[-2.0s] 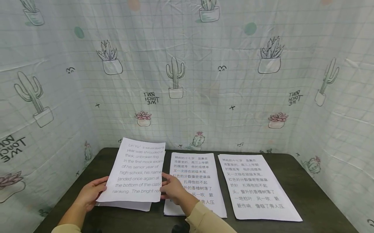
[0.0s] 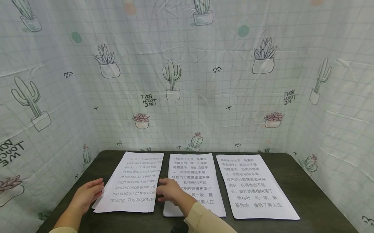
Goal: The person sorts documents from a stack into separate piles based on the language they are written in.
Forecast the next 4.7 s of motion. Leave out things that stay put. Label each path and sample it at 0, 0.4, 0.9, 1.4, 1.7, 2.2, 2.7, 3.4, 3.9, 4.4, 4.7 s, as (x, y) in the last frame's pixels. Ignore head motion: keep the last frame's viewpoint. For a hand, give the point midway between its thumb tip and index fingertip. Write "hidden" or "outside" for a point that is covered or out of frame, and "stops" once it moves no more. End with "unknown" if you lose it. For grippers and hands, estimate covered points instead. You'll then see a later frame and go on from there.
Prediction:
left hand: (111, 181) (124, 177) (142, 175) (155, 174) (162, 174) (171, 174) (173, 177) (174, 182) (175, 184) stops
right hand: (165, 184) (175, 179) (186, 177) (197, 175) (203, 175) (214, 175) (225, 175) (226, 181) (224, 184) stops

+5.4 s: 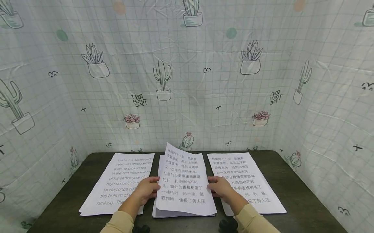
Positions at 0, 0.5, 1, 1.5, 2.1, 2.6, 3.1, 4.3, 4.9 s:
sheet with large Chinese text: (184, 180) (189, 169) (205, 168) (225, 172) (239, 178) (243, 182) stops
left hand: (167, 182) (172, 175) (187, 174) (207, 177) (223, 181) (226, 183) (225, 183) (187, 171) (161, 174)
right hand: (214, 181) (221, 173) (237, 171) (257, 175) (269, 180) unknown

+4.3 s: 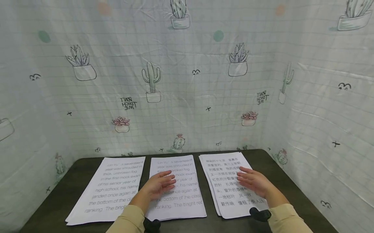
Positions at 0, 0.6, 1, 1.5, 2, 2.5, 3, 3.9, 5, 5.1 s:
sheet with English text: (175, 184) (175, 184) (175, 184) (175, 184) (173, 185) (175, 185) (174, 185) (172, 175) (140, 176) (137, 177)
left hand: (178, 173) (153, 177) (149, 180) (152, 182) (157, 187) (159, 186) (157, 184) (155, 177) (124, 179) (122, 180)
right hand: (245, 170) (219, 171) (210, 175) (206, 179) (204, 179) (204, 180) (205, 181) (203, 174) (175, 173) (172, 174)

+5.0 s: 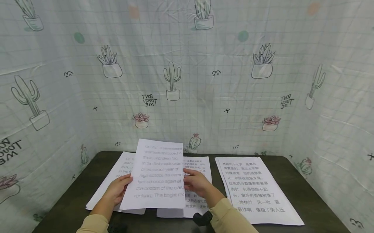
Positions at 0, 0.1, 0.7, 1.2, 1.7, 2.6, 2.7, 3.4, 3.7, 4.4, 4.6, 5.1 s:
sheet with English text: (157, 173) (154, 174) (139, 178) (133, 179) (130, 183) stops
left hand: (140, 176) (138, 176) (122, 178) (117, 178) (113, 180) (109, 177) (110, 176) (166, 176) (173, 178) (168, 181) (169, 183) (172, 185)
right hand: (190, 174) (187, 174) (172, 177) (166, 179) (162, 181) (167, 179) (169, 179) (198, 177) (205, 178) (224, 182) (222, 184) (219, 184)

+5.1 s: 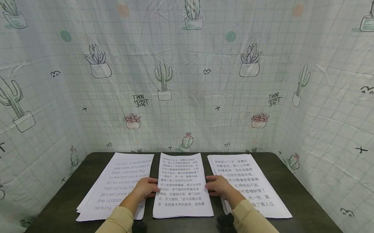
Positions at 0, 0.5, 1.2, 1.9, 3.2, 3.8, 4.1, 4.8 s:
sheet with small dense Chinese text: (182, 183) (182, 183) (182, 183) (181, 182) (182, 175) (186, 166) (191, 166) (214, 166)
left hand: (166, 185) (164, 185) (164, 184) (164, 182) (166, 176) (169, 174) (175, 173) (196, 174)
right hand: (212, 182) (211, 181) (211, 182) (211, 181) (212, 179) (216, 174) (222, 173) (246, 175)

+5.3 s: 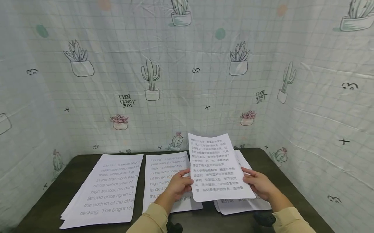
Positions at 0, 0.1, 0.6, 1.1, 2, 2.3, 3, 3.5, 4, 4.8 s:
sheet with small dense Chinese text: (216, 167) (218, 168) (228, 171) (233, 175) (234, 180) stops
left hand: (199, 175) (201, 175) (212, 179) (218, 182) (219, 185) (219, 185) (212, 178) (197, 174) (179, 171) (154, 173)
right hand: (247, 173) (249, 173) (261, 176) (267, 180) (267, 182) (269, 182) (271, 175) (257, 173) (240, 170) (218, 169)

